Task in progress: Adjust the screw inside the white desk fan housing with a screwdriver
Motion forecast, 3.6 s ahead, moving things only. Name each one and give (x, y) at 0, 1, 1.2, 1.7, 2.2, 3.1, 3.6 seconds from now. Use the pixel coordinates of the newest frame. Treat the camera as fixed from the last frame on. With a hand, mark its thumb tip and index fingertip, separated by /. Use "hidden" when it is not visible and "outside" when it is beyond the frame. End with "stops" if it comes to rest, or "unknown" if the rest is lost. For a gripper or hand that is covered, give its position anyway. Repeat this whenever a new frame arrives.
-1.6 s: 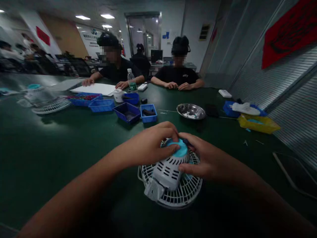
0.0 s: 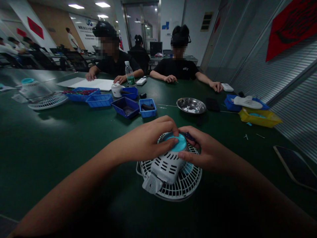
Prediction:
white desk fan: (169, 169) (171, 169) (171, 169) (171, 169) (171, 169) (171, 169) (176, 171)
round turquoise cap: (177, 142) (178, 133) (183, 138) (176, 143) (178, 145) (178, 143) (178, 143)
purple-handled screwdriver: (191, 140) (214, 135) (216, 139) (221, 142) (217, 130) (203, 141) (208, 142)
left hand: (177, 141)/(178, 138) (176, 130)/(173, 134) (179, 138)/(177, 135) (175, 141)/(183, 139) (184, 152)/(192, 139) (180, 142)/(177, 142) (190, 165)/(186, 131)
right hand: (174, 156)/(169, 136) (212, 119)/(205, 134) (215, 117)/(207, 137) (216, 123)/(216, 143) (202, 132)/(201, 142) (186, 147)/(184, 141) (192, 150)/(187, 144)

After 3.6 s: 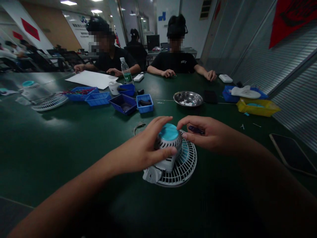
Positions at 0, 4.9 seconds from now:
white desk fan: (169, 159) (157, 162)
purple-handled screwdriver: (196, 130) (180, 143)
left hand: (178, 151)/(176, 122) (135, 184)/(134, 146)
right hand: (180, 137)/(177, 133) (164, 159)/(161, 130)

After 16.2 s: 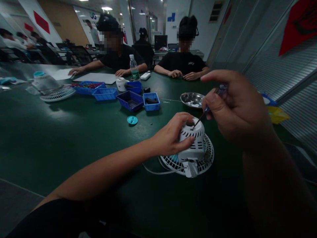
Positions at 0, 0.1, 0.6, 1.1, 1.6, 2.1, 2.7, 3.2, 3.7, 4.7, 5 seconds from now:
purple-handled screwdriver: (208, 108) (210, 106) (201, 107) (202, 111) (201, 110) (203, 108) (205, 110) (206, 109) (208, 109) stops
left hand: (195, 141)/(195, 124) (193, 140)/(195, 128) (192, 142)/(199, 130) (188, 139)/(200, 130) (188, 139)/(202, 132) (189, 140)/(202, 131) (190, 140)/(202, 131) (192, 141)/(203, 132) (192, 141)/(202, 132) (195, 143)/(196, 132) (193, 137)/(191, 133)
right hand: (204, 97)/(195, 84) (203, 102)/(196, 81) (200, 104)/(190, 87) (200, 106)/(192, 92) (199, 107)/(191, 93) (197, 108)/(192, 91) (205, 103)/(194, 92) (205, 105)/(197, 92) (204, 105)/(198, 91) (207, 108)/(198, 96) (202, 108)/(199, 92)

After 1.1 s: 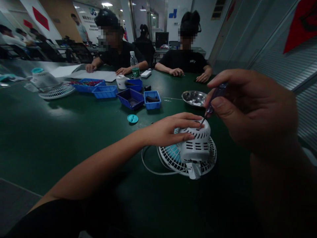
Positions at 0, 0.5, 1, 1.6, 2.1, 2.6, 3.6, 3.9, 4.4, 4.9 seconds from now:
purple-handled screwdriver: (210, 108) (210, 107) (213, 106) (215, 107) (215, 107) (217, 107) stops
left hand: (192, 139)/(205, 130) (193, 139)/(207, 131) (193, 140)/(207, 131) (194, 141)/(207, 131) (197, 142)/(209, 132) (196, 142)/(207, 132) (200, 143)/(201, 131) (198, 137)/(196, 132) stops
right hand: (208, 103)/(199, 87) (207, 104)/(200, 88) (204, 105)/(201, 85) (214, 100)/(203, 87) (214, 102)/(205, 87) (212, 103)/(207, 86) (216, 105)/(206, 92) (210, 105)/(208, 87) (213, 104)/(208, 84) (221, 100)/(210, 90)

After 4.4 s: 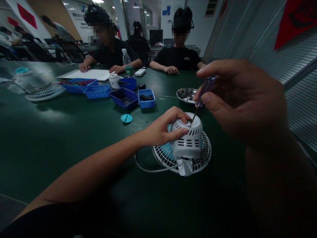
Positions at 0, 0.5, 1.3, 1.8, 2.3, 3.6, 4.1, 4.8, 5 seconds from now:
right hand: (199, 98)/(193, 77) (206, 94)/(194, 83) (206, 94)/(192, 79) (198, 97)/(192, 80) (195, 100)/(190, 77) (195, 99)/(191, 80) (196, 100)/(191, 80) (196, 101)/(190, 78) (204, 95)/(190, 77)

